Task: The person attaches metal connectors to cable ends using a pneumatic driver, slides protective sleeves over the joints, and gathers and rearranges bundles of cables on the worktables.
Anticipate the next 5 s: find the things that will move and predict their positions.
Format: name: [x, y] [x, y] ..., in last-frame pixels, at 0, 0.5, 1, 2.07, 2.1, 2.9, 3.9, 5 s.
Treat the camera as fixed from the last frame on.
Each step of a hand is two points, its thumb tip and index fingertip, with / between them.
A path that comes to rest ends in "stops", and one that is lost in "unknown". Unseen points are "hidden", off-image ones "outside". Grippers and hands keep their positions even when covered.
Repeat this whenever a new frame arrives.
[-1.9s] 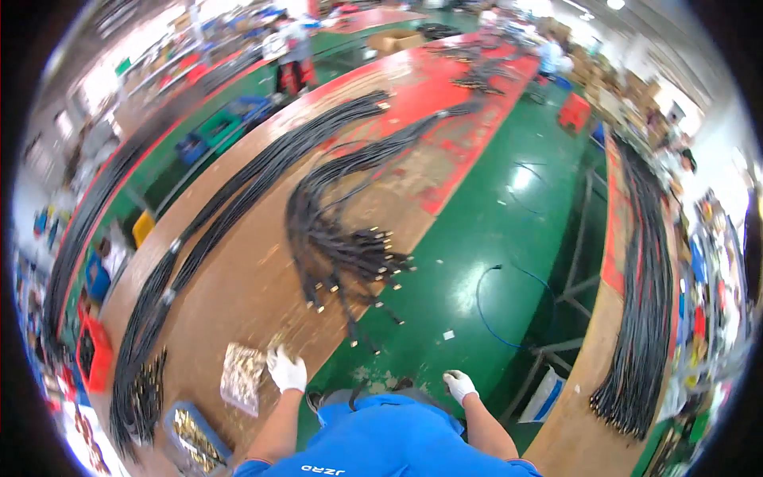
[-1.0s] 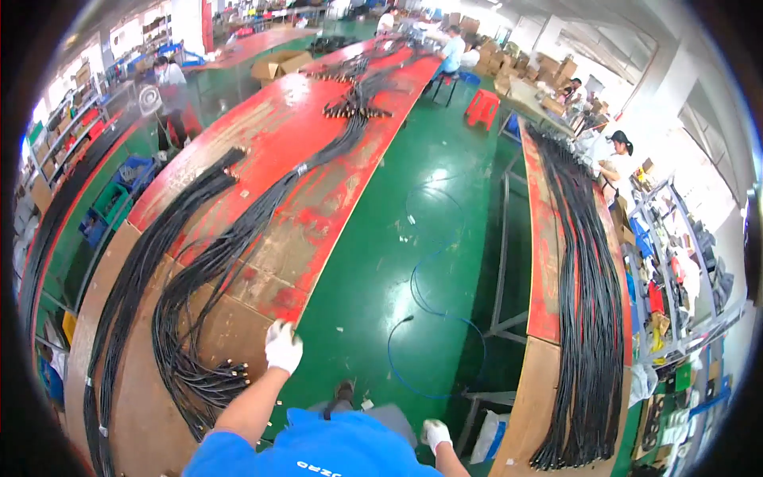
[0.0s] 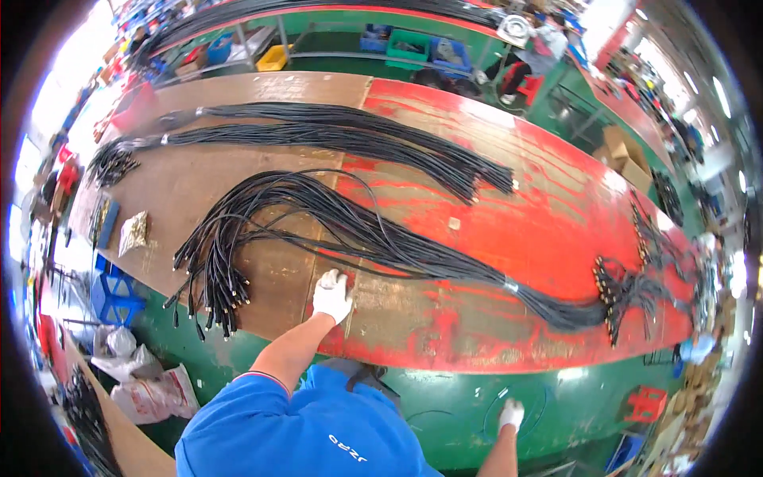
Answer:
black cable bundle with brass connectors: [304, 136] [304, 136] [273, 140] [281, 146] [278, 148] [283, 159] [301, 200] [618, 315]
left hand: [345, 294]/[339, 278] [353, 297]/[346, 282] [359, 294]/[352, 279] [371, 264]/[362, 251] [373, 255]/[364, 243] [381, 200]/[386, 212] [289, 209]/[324, 193] [666, 270]/[663, 269]
right hand: [502, 400]/[501, 402] [414, 201]/[421, 172] [400, 181]/[404, 162] [402, 215]/[398, 186] [400, 215]/[396, 187] [390, 218]/[390, 206] [494, 305]/[468, 256] [567, 458]/[580, 433]

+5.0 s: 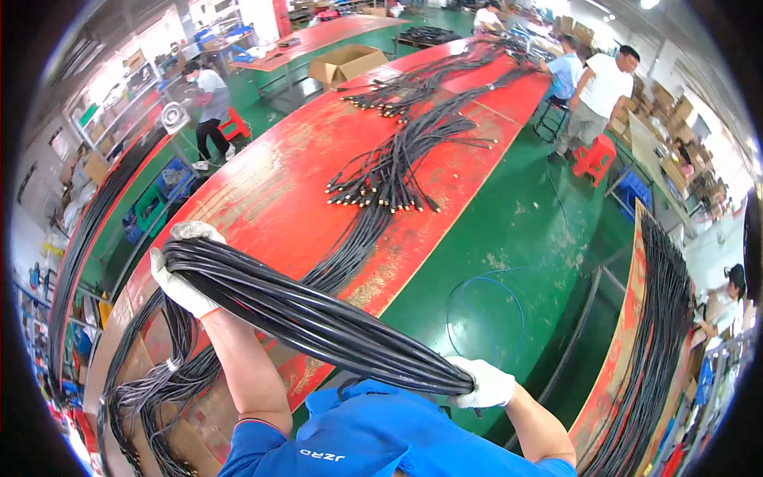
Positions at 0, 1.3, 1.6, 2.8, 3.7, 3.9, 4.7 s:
black cable bundle with brass connectors: [238, 286] [370, 139] [424, 114] [126, 450] stops
left hand: [150, 250]/[170, 235] [331, 114]/[342, 114] [376, 109]/[386, 106] [411, 293]/[404, 300] [430, 440]/[433, 440] outside outside
right hand: [450, 405]/[435, 365] [506, 192]/[488, 182] [523, 140]/[507, 132] [446, 188]/[444, 182] [326, 402]/[322, 404] [313, 440]/[312, 441] outside

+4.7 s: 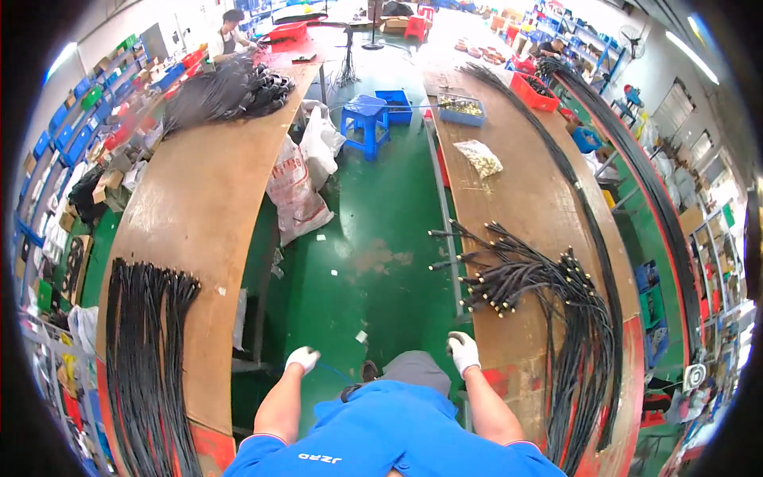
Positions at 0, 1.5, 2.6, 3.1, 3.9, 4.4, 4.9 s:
silver pneumatic driver with blue hose: hidden [458, 117] [460, 65] [463, 74] [470, 91] [463, 128] [465, 134]
left hand: [319, 355]/[314, 353] [336, 155]/[333, 163] [380, 118]/[377, 125] [397, 116]/[394, 122] [430, 92]/[430, 98] [437, 83]/[437, 87] [442, 84]/[442, 88]
right hand: [449, 340]/[447, 335] [457, 127]/[467, 125] [460, 69]/[464, 68] unknown

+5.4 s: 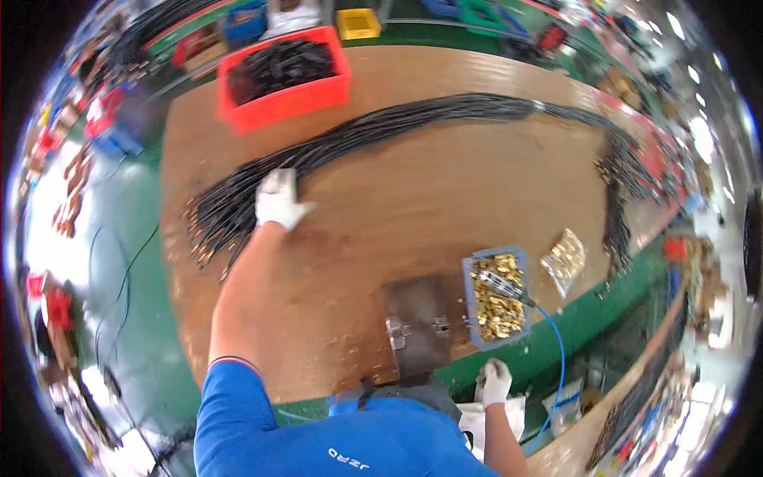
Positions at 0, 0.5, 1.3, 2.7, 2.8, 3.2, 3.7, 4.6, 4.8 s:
black cable bundle with copper ends: [441, 109] [451, 109] [455, 134] [398, 185] [385, 197] [385, 199] [326, 276] [308, 320] [307, 328]
left hand: [307, 207]/[286, 175] [286, 203]/[271, 157] [347, 285]/[321, 252] [327, 359]/[284, 334] [326, 365]/[286, 339] [314, 365]/[289, 338] [300, 367]/[276, 346] [292, 372]/[257, 358] [293, 367]/[265, 355]
right hand: [489, 364]/[486, 363] [460, 431]/[461, 430] [438, 371]/[439, 363] [381, 388]/[378, 380] [389, 402]/[387, 395] [401, 397]/[399, 392] unknown

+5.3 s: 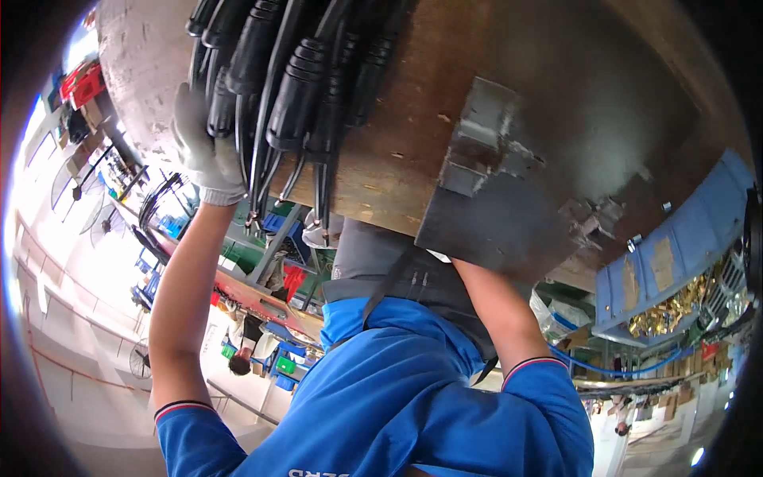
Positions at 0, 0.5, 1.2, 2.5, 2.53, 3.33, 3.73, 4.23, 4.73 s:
black cable bundle with copper ends: [298, 54] [292, 30] hidden hidden hidden hidden hidden outside [221, 47]
dark metal fixture plate: [554, 155] [554, 155] [554, 155] [554, 155] [554, 155] [554, 155] [583, 152] [544, 198] [544, 198]
left hand: [217, 120]/[181, 88] [216, 117]/[181, 86] [230, 77]/[187, 57] [279, 118]/[248, 102] [280, 124]/[249, 107] [284, 171]/[257, 158] [266, 178]/[238, 155] [246, 188]/[219, 179] [380, 250]/[354, 234]

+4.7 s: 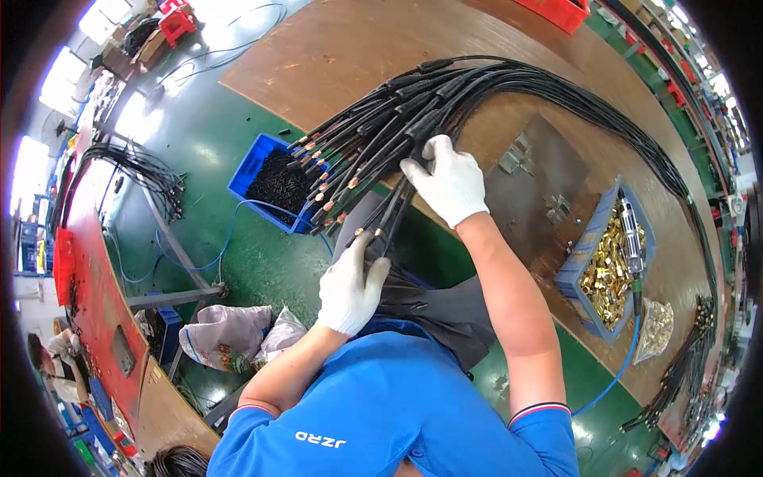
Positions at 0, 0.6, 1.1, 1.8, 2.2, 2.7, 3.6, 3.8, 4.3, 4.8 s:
black cable bundle with copper ends: [489, 76] [469, 77] [478, 80] [481, 79] [480, 79] [472, 78] [475, 76] [478, 77] stops
left hand: [382, 263]/[369, 238] [374, 249]/[375, 255] [390, 273]/[393, 292] [354, 250]/[358, 271] [250, 198]/[259, 201] [352, 230]/[342, 225] [270, 227]/[268, 234] [277, 181]/[266, 168] [341, 200]/[334, 201] [328, 210]/[324, 214]
right hand: [407, 168]/[432, 157] [406, 161]/[433, 170] [406, 174]/[432, 171] [406, 174]/[432, 170] [406, 176]/[434, 173] [382, 197]/[371, 181] [374, 198]/[373, 185] [384, 189]/[375, 178] [371, 179]/[367, 162] [372, 180]/[369, 165]

